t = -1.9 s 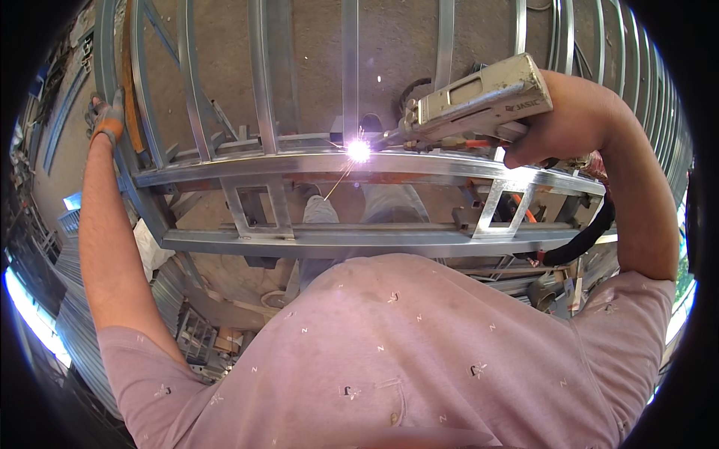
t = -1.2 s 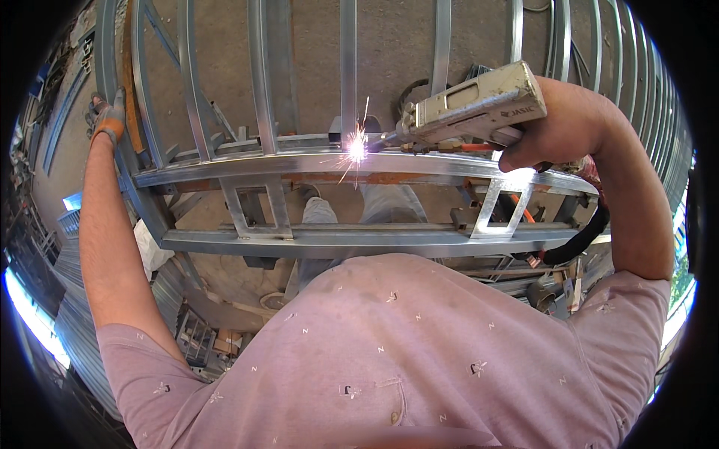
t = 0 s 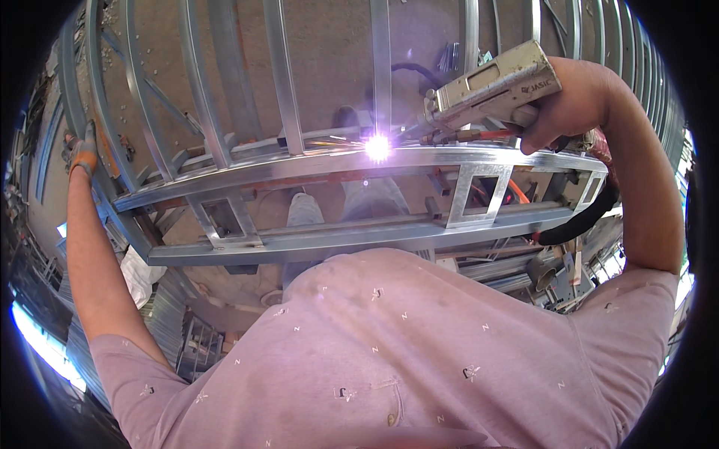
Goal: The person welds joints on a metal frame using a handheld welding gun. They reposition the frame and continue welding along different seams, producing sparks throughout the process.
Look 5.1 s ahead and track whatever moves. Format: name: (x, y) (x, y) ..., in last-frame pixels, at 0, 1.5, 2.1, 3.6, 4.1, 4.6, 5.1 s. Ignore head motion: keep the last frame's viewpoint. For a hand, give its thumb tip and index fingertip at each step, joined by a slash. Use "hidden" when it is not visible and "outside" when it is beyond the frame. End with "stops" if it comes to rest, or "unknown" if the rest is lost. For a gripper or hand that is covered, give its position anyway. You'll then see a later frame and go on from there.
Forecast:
beige handheld welding gun: (492, 93) (500, 93) (512, 92) (499, 94) (498, 96) (503, 99) (592, 197)
left hand: (91, 122)/(65, 133) (89, 126)/(63, 138) (89, 126)/(64, 139) (89, 125)/(63, 138) (89, 125)/(63, 138) (90, 124)/(65, 137) (91, 107)/(67, 119)
right hand: (533, 156)/(505, 117) (540, 151)/(511, 111) (549, 151)/(522, 113) (537, 151)/(507, 114) (535, 151)/(506, 116) (541, 157)/(514, 121) (574, 248)/(578, 211)

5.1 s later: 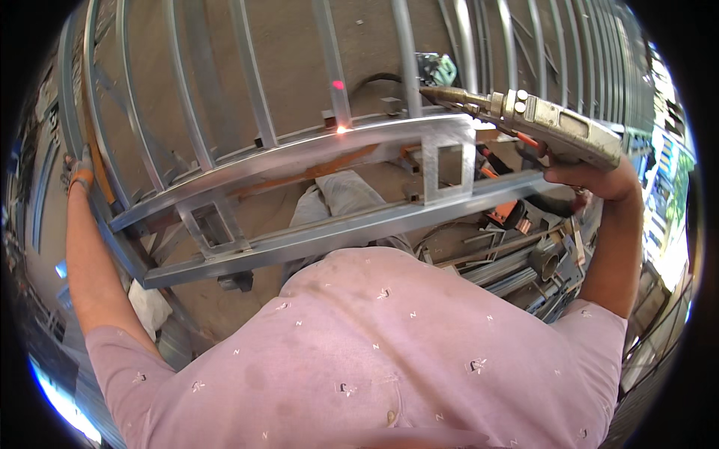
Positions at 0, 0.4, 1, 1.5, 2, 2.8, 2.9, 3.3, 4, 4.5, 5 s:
beige handheld welding gun: (550, 127) (591, 250) (668, 216) (524, 147) (477, 153) (482, 159) (484, 160) (482, 158) (486, 158) (499, 154) (518, 158)
left hand: (85, 143)/(63, 155) (145, 161)/(116, 144) (301, 198)/(286, 186) (278, 204)/(264, 196) (283, 203)/(267, 195) (284, 202)/(269, 194) (284, 202)/(269, 193) (283, 202)/(267, 194) stops
right hand: (550, 181)/(542, 145) (559, 262)/(569, 244) (649, 237)/(655, 214) (550, 178)/(522, 152) (509, 177)/(481, 157) (510, 184)/(483, 163) (511, 185)/(482, 163) (511, 182)/(484, 161) (515, 182)/(488, 160) (529, 181)/(499, 154) (545, 182)/(518, 158)

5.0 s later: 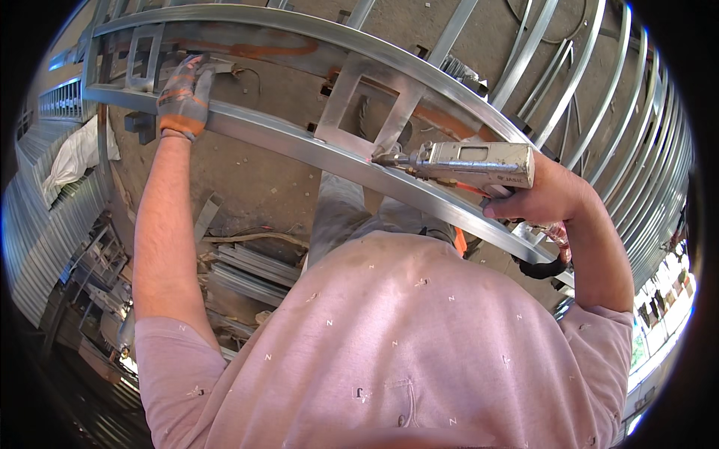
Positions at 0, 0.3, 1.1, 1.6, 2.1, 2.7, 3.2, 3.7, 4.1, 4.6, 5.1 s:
beige handheld welding gun: (472, 164) (471, 165) (471, 167) (474, 169) (477, 172) (514, 180) (454, 183) (446, 173) (450, 172) (451, 174) (456, 176)
left hand: (207, 71)/(201, 57) (207, 70)/(200, 58) (204, 70)/(198, 54) (203, 70)/(198, 53) (201, 70)/(196, 54) (204, 64)/(197, 49) (213, 51)/(201, 33) (215, 47)/(204, 29) stops

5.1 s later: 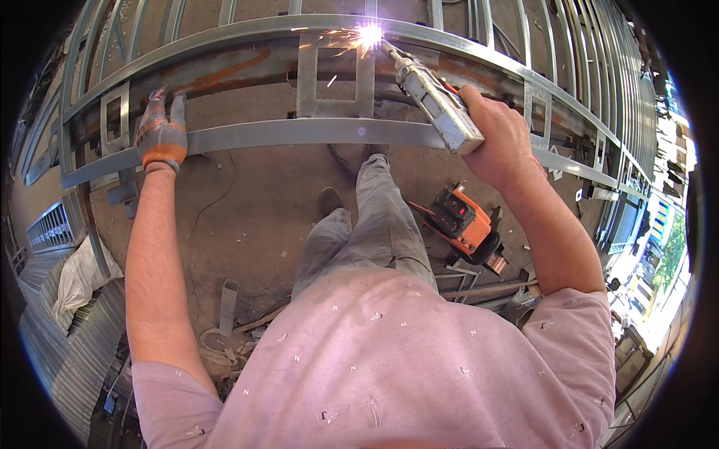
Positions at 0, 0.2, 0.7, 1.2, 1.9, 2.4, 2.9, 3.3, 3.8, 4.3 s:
beige handheld welding gun: (439, 103) (441, 103) (451, 113) (378, 89) (371, 91) (373, 91) (378, 92) (381, 92) (386, 93) (534, 132)
right hand: (457, 129)/(467, 109) (459, 130)/(469, 110) (471, 143)/(466, 106) (413, 120)/(410, 88) (405, 118)/(404, 88) (412, 119)/(409, 90) (414, 118)/(414, 91) (414, 119)/(417, 91) (419, 121)/(418, 90) (538, 173)/(543, 136)

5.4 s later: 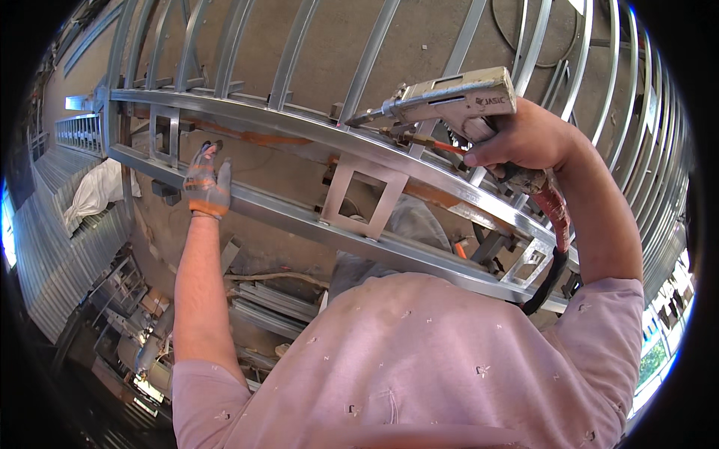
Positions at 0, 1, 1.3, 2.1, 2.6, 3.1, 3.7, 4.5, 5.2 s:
beige handheld welding gun: (452, 101) (444, 100) (444, 100) (451, 101) (454, 102) (460, 104) (461, 109) (509, 143) (508, 139)
right hand: (471, 164)/(459, 136) (464, 162)/(452, 140) (464, 163)/(455, 143) (471, 163)/(459, 143) (477, 168)/(460, 143) (482, 169)/(466, 143) (486, 172)/(468, 138) (529, 200)/(511, 165) (530, 198)/(507, 161)

